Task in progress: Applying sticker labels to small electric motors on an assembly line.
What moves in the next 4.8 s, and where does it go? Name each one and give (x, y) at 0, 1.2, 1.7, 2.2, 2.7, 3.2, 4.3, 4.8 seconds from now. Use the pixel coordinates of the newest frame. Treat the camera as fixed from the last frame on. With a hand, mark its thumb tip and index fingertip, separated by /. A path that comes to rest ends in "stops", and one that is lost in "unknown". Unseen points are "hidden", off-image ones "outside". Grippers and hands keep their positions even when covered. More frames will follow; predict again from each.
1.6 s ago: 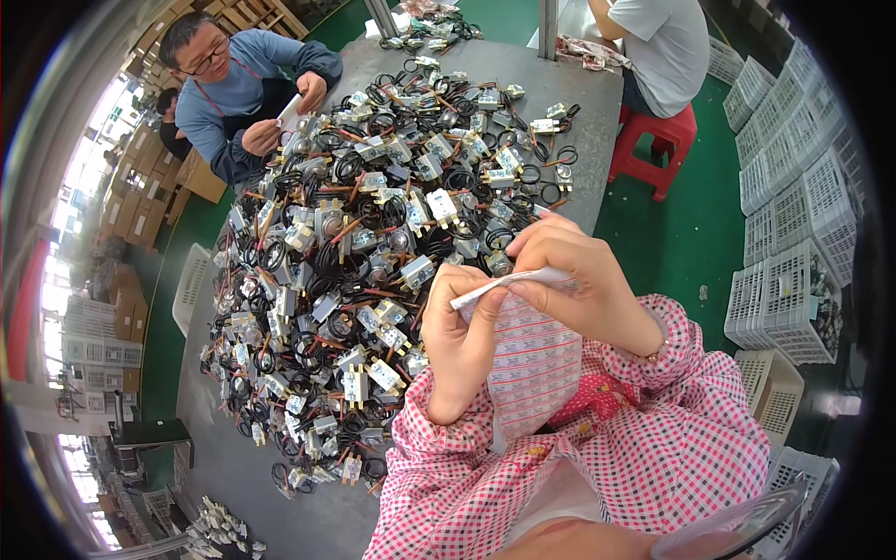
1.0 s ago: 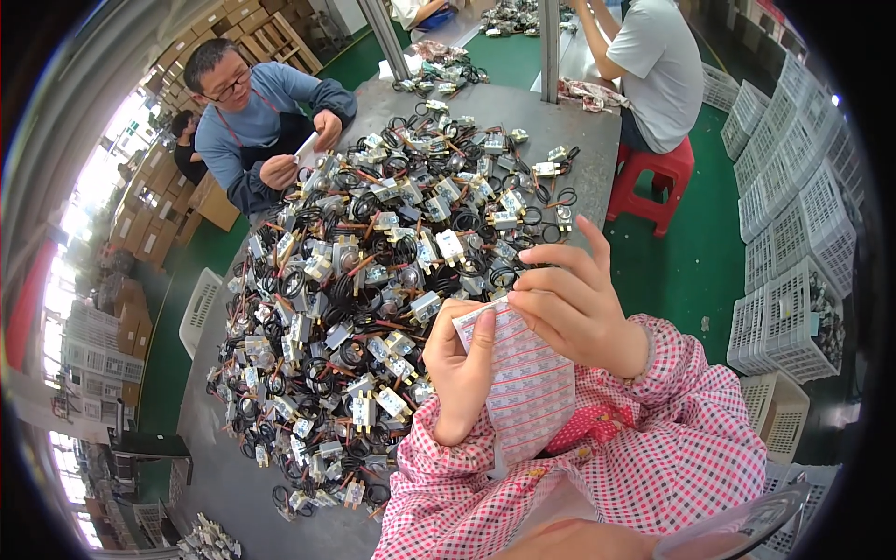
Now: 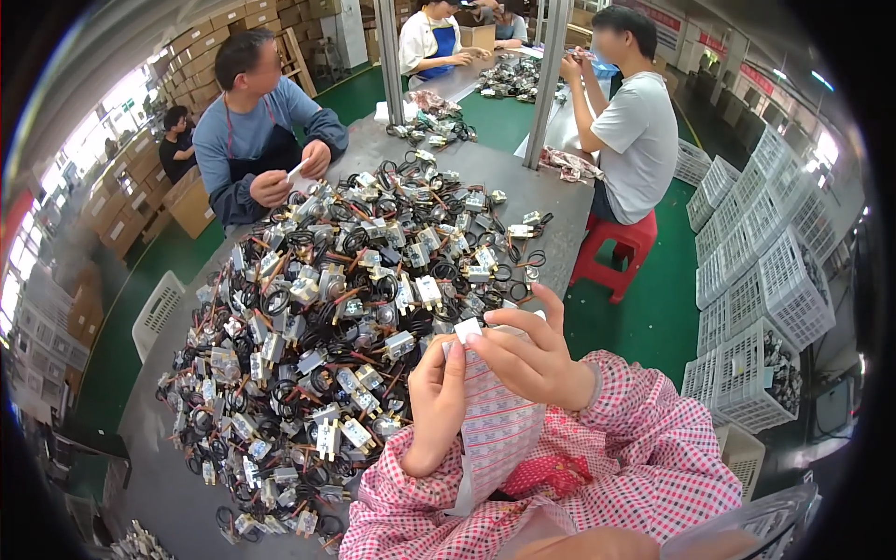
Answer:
sheet of red and white labels: (497, 417) (486, 397) (489, 402) (490, 398) (486, 399) (492, 398) (491, 392) (471, 381)
small red-edged sticker: (468, 330) (442, 309) (457, 323) (478, 302) (472, 304) (489, 310) (491, 299) (499, 240)
small red-edged sticker: hidden hidden (450, 310) (461, 295) (456, 298) (470, 307) (468, 297) (494, 251)
small red-edged sticker: hidden hidden hidden hidden hidden hidden (448, 313) (416, 290)
left hand: (457, 345)/(470, 340) (448, 333)/(460, 321) (446, 331)/(457, 317) (455, 329)/(460, 309) (456, 328)/(459, 307) (457, 324)/(465, 307) (452, 323)/(460, 306) (434, 321)/(443, 306)
right hand: (487, 350)/(476, 342) (460, 334)/(438, 323) (473, 338)/(451, 331) (482, 323)/(460, 314) (478, 322)/(450, 313) (486, 323)/(469, 321) (483, 316)/(470, 309) (451, 314)/(405, 304)

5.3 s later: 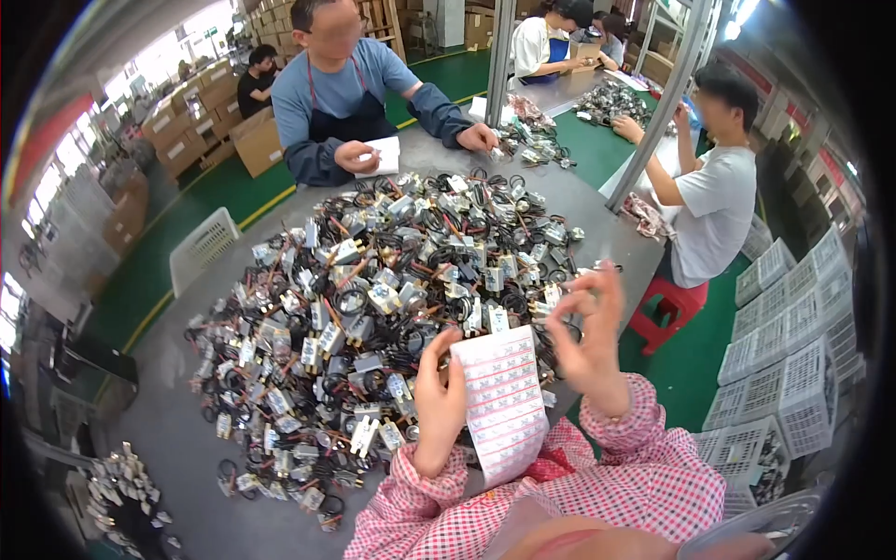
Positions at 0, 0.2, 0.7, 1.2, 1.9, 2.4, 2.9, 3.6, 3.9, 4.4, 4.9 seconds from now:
sheet of red and white labels: (501, 399) (542, 417) stops
small red-edged sticker: (608, 265) (642, 243) (704, 296) (710, 277) (615, 235) (640, 249) (705, 247) (741, 212) (713, 202) hidden hidden
small red-edged sticker: (604, 281) (611, 270) (677, 299) (686, 282) (586, 251) (619, 250) (680, 246) (710, 223) (678, 227) hidden hidden
small red-edged sticker: (571, 310) (594, 303) (661, 314) (670, 303) (569, 259) (599, 237) (656, 237) (673, 277) (646, 310) (625, 312) (607, 313)
small gray motor with coiled black lead: hidden hidden (401, 303) (315, 341) (405, 274) (588, 318) (658, 322) (603, 281) (619, 291) (599, 292) (596, 295)
small gray motor with coiled black lead: hidden hidden hidden hidden hidden (519, 280) (522, 362) (553, 356) (564, 353) (543, 357) (540, 360)
left hand: (455, 360)/(451, 338) (427, 347)/(412, 322) (412, 311)/(393, 294) (324, 328)/(310, 315) (405, 288)/(375, 263) (536, 297)/(496, 260) (516, 334)/(517, 305) (603, 310)/(591, 283) (597, 326)/(585, 288) (590, 324)/(574, 293) (584, 328)/(569, 299)
right hand: (559, 321)/(585, 267) (598, 302)/(644, 248) (674, 315)/(699, 299) (683, 305)/(705, 280) (579, 301)/(610, 240) (596, 316)/(645, 255) (656, 322)/(704, 252) (691, 291)/(735, 219) (659, 311)/(706, 210) unknown

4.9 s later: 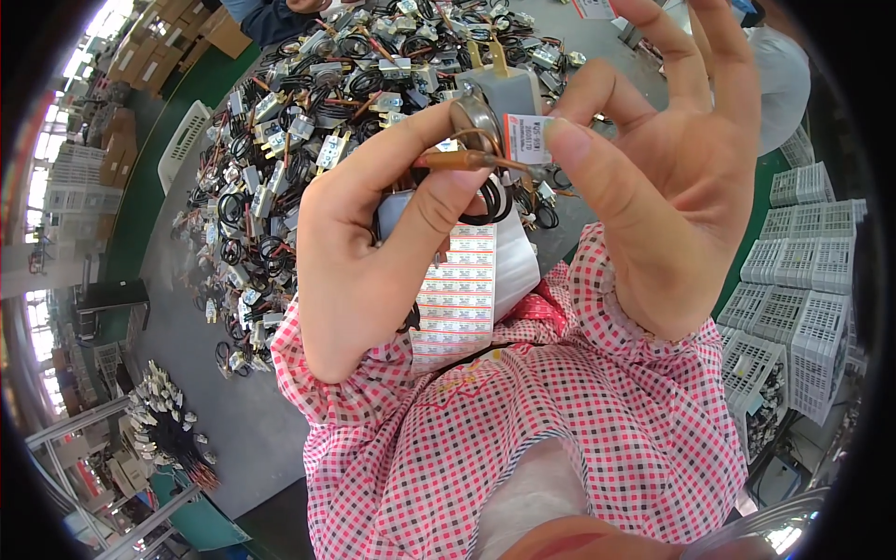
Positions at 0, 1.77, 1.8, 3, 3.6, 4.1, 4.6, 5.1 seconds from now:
small red-edged sticker: hidden (627, 18) (645, 18) outside (491, 141) (493, 145) (463, 155) (453, 151)
small gray motor with coiled black lead: (396, 214) (406, 206) (415, 197) (428, 115) (426, 131) (427, 135) (414, 140) (408, 142)
left hand: (468, 160)/(463, 116) (481, 159)/(478, 118) (483, 156)/(480, 116) (465, 159)/(352, 40) (509, 233)/(342, 46) (530, 247)/(366, 47) (522, 255)/(333, 62) (515, 247)/(333, 63)

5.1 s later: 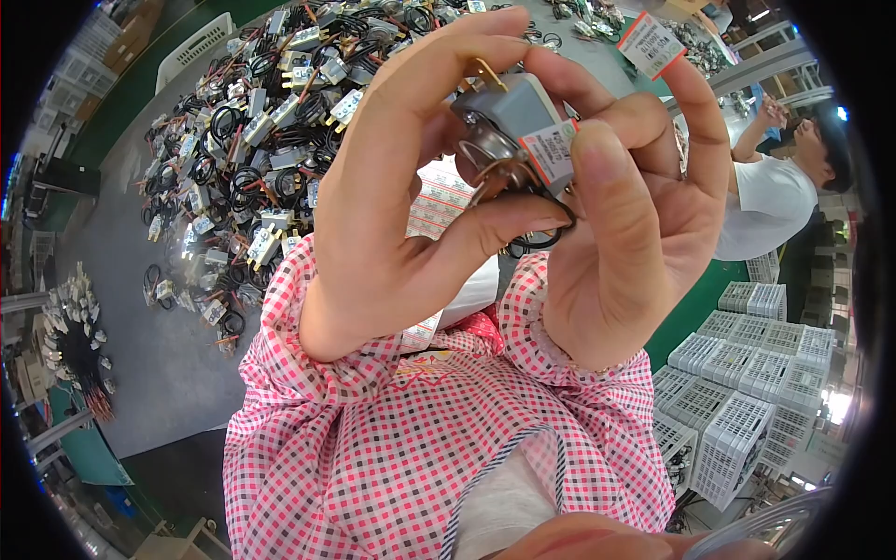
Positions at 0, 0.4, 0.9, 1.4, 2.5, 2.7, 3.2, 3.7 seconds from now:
small red-edged sticker: (650, 46) (643, 47) (643, 51) (679, 62) hidden hidden hidden (570, 132)
small red-edged sticker: (552, 151) (548, 147) (545, 150) (501, 138) hidden hidden hidden hidden
small gray motor with coiled black lead: (512, 122) (509, 119) (507, 124) (482, 119) hidden hidden hidden hidden
small gray motor with coiled black lead: hidden hidden hidden hidden hidden outside outside (520, 102)
left hand: (576, 259)/(493, 14) (571, 248)/(502, 17) (569, 248)/(495, 19) (467, 167)/(467, 47) (411, 57)/(410, 32) outside outside (479, 118)/(479, 47)
right hand: (620, 138)/(661, 59) (610, 133)/(652, 58) (597, 137)/(649, 58) (533, 152)/(639, 88) (790, 443)/(835, 414) unknown

